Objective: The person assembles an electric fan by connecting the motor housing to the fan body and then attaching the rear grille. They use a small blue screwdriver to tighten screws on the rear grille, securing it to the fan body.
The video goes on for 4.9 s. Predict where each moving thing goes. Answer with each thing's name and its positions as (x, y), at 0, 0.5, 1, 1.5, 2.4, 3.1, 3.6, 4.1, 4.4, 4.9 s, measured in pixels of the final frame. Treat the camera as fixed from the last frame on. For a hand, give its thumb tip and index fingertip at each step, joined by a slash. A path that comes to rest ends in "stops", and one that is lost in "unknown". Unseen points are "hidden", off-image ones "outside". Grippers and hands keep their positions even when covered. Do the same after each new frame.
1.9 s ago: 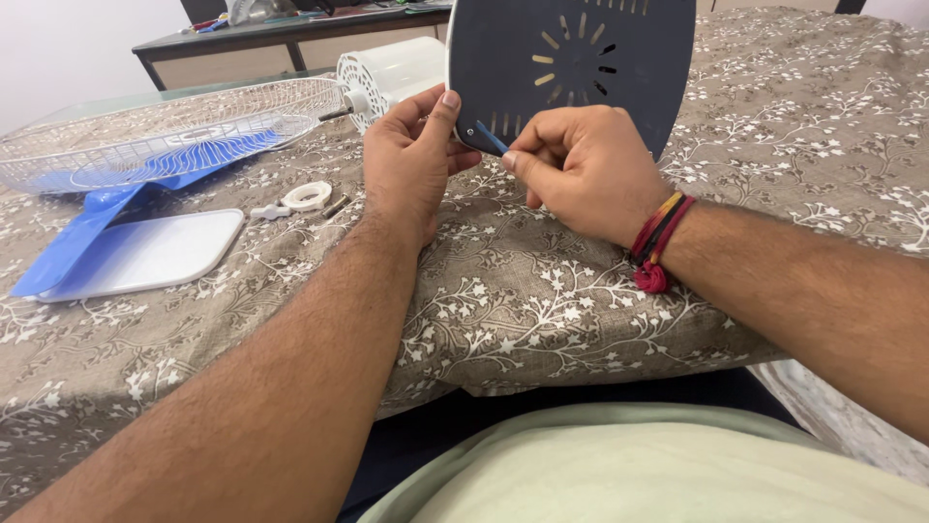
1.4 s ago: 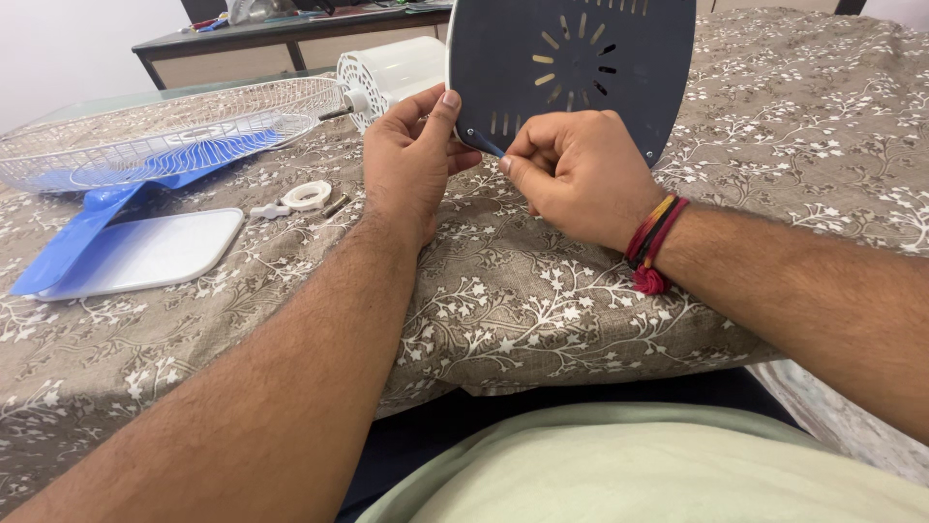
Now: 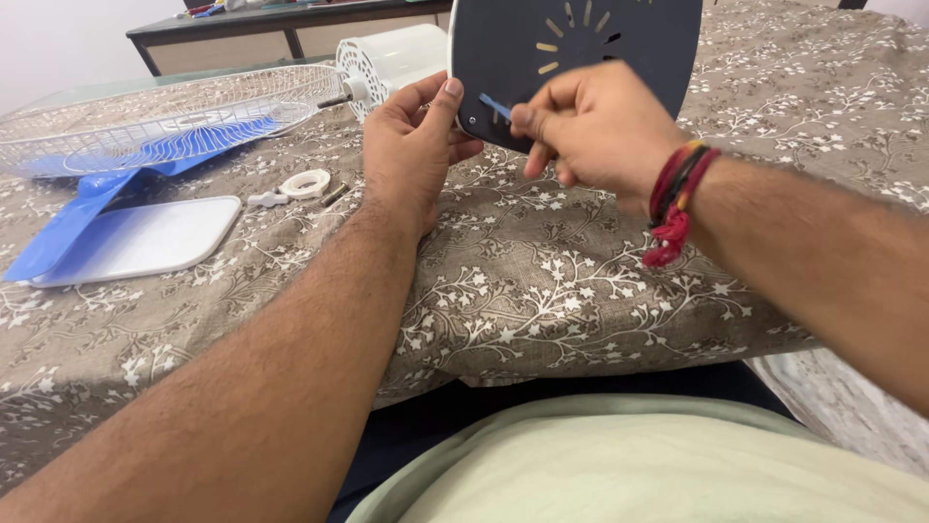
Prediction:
white fan body with dark base: (562, 49) (560, 58) (561, 55) (477, 60) (542, 45) (550, 43) (503, 32) (561, 50) stops
small blue screwdriver: (499, 109) (485, 140) (487, 137) (481, 111) (485, 121) (482, 126) (484, 116) (505, 112) (497, 137) (496, 132)
right hand: (520, 123)/(517, 140) (493, 148)/(496, 173) (496, 146)/(497, 167) (508, 103)/(501, 102) (506, 113)/(513, 135) (495, 128)/(503, 150) (514, 107)/(508, 112) (530, 127)/(519, 147) (523, 138)/(517, 162) (521, 129)/(518, 150)

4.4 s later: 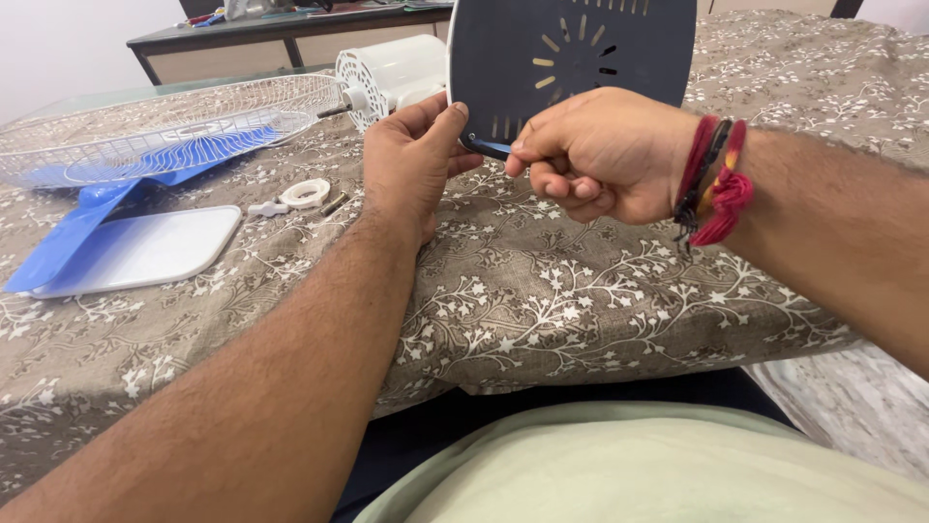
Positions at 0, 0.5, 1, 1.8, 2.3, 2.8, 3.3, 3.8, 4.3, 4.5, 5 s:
white fan body with dark base: (559, 64) (562, 64) (562, 64) (563, 63) (560, 57) (563, 65) (564, 65) (561, 65) (560, 63) (502, 59) (564, 64)
small blue screwdriver: (496, 147) (495, 142) (503, 130) (498, 144) (505, 121) (495, 151) (498, 146) (500, 137) (501, 138) (498, 120) (510, 145)
right hand: (522, 148)/(517, 171) (520, 139)/(518, 159) (523, 142)/(521, 167) (532, 153)/(534, 163) (530, 129)/(523, 152) (525, 149)/(510, 169) (524, 145)/(515, 165) (533, 134)/(524, 150) (534, 130)/(523, 146) (514, 99)/(520, 115) (532, 150)/(530, 149)

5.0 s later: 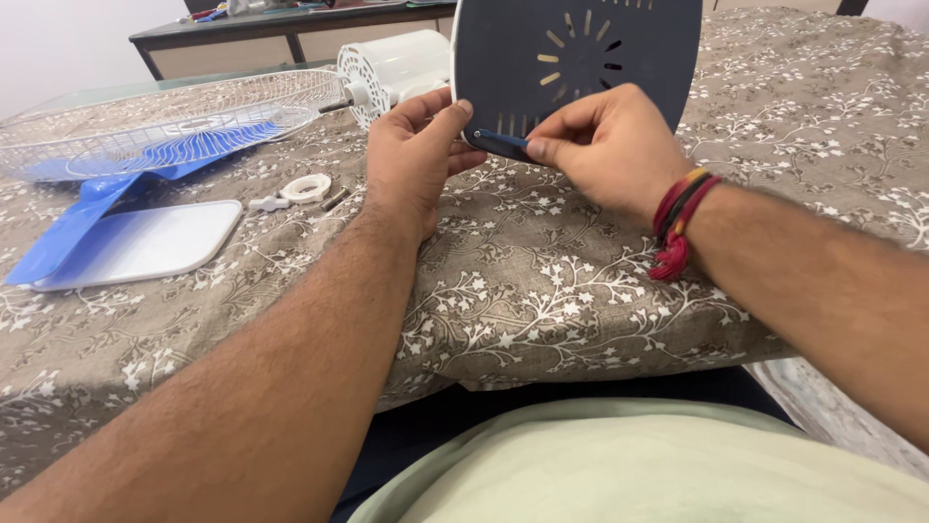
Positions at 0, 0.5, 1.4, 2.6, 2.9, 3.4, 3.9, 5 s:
white fan body with dark base: (563, 61) (565, 61) (563, 65) (562, 67) (561, 59) (477, 66) (559, 57) (471, 65)
small blue screwdriver: (509, 141) (506, 148) (500, 152) (494, 150) (485, 142) (483, 115) (501, 130) (486, 124)
right hand: (532, 146)/(529, 145) (520, 168)/(520, 179) (516, 165)/(519, 180) (511, 161)/(517, 180) (507, 152)/(514, 171) (509, 96)/(503, 95) (525, 133)/(521, 158) (526, 106)/(509, 109)

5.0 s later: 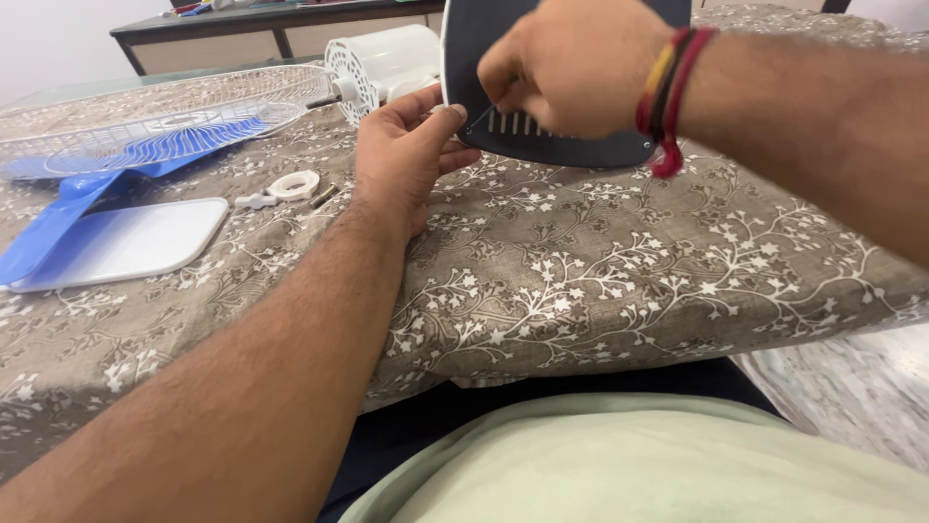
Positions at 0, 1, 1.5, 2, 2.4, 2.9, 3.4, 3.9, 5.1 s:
white fan body with dark base: (467, 55) (556, 46) (550, 53) (528, 60) (523, 63) (519, 65) (517, 67) (518, 68) (537, 61)
small blue screwdriver: (482, 116) (517, 185) stops
left hand: (461, 110)/(459, 94) (471, 128)/(467, 114) (456, 126)/(454, 118) (441, 135)/(432, 136) (438, 143)/(433, 144) (440, 144)/(413, 141) (437, 137)/(415, 150) (441, 146)/(414, 147) (303, 163)/(296, 156)
right hand: (523, 98)/(506, 101) (535, 141)/(570, 114) (613, 88)/(658, 57) (601, 92)/(652, 55) (597, 92)/(646, 51) (601, 91)/(645, 49) (601, 92)/(645, 48) (601, 92)/(644, 49) (562, 142)/(582, 141)

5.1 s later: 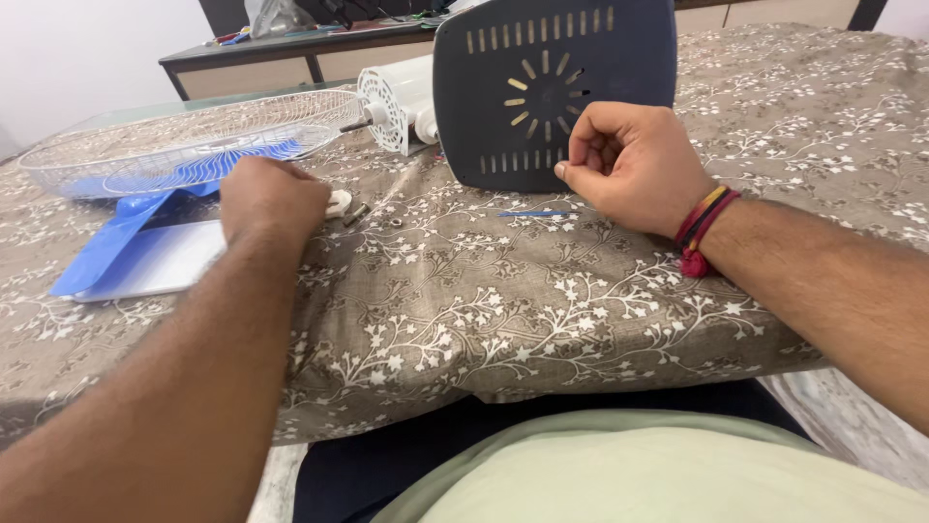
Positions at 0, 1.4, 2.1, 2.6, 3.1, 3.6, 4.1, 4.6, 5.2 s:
white fan body with dark base: (540, 96) (529, 89) (528, 67) (536, 75) stops
small blue screwdriver: (536, 214) (520, 211) (600, 101) (546, 154) (506, 181) (505, 183) (508, 181) (505, 186) (504, 187)
left hand: (321, 192)/(315, 186) (459, 168)/(427, 137) (443, 133)/(387, 121) (481, 160)/(424, 102) (479, 166)/(467, 124) (485, 157)/(475, 128) (484, 160)/(473, 132) stops
right hand: (566, 170)/(585, 169) (539, 213)/(534, 202) (615, 116)/(619, 118) (560, 174)/(560, 182) (532, 198)/(533, 203) (527, 199)/(533, 205) (526, 193)/(534, 207) (517, 200)/(526, 215) (518, 203)/(524, 215)

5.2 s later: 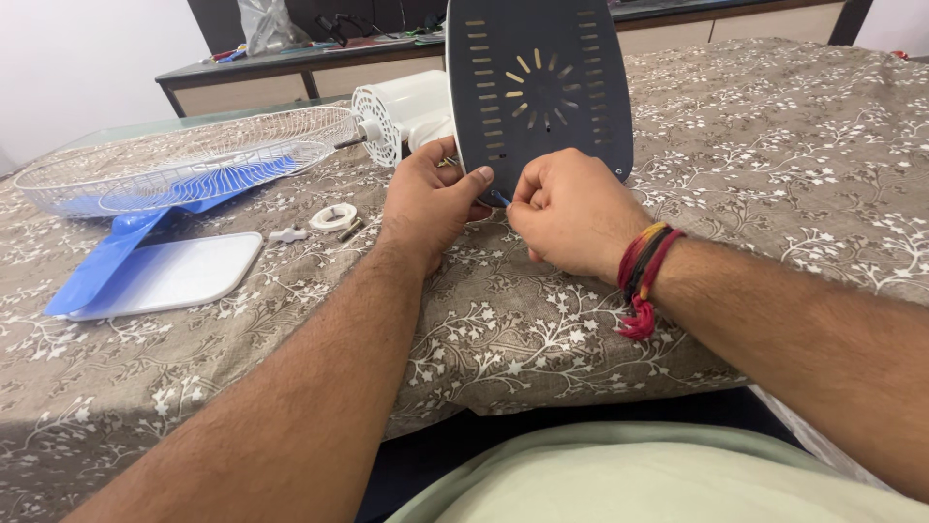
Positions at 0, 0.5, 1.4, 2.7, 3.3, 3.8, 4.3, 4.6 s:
small blue screwdriver: (502, 199) (496, 198) (514, 198) hidden (506, 178) (508, 199) stops
right hand: (517, 213)/(522, 225) (514, 212)/(520, 221) (526, 206)/(527, 221) (536, 199)/(520, 193) (532, 190)/(520, 196) (518, 208)/(523, 225) (512, 206)/(515, 222) (513, 208)/(515, 226)

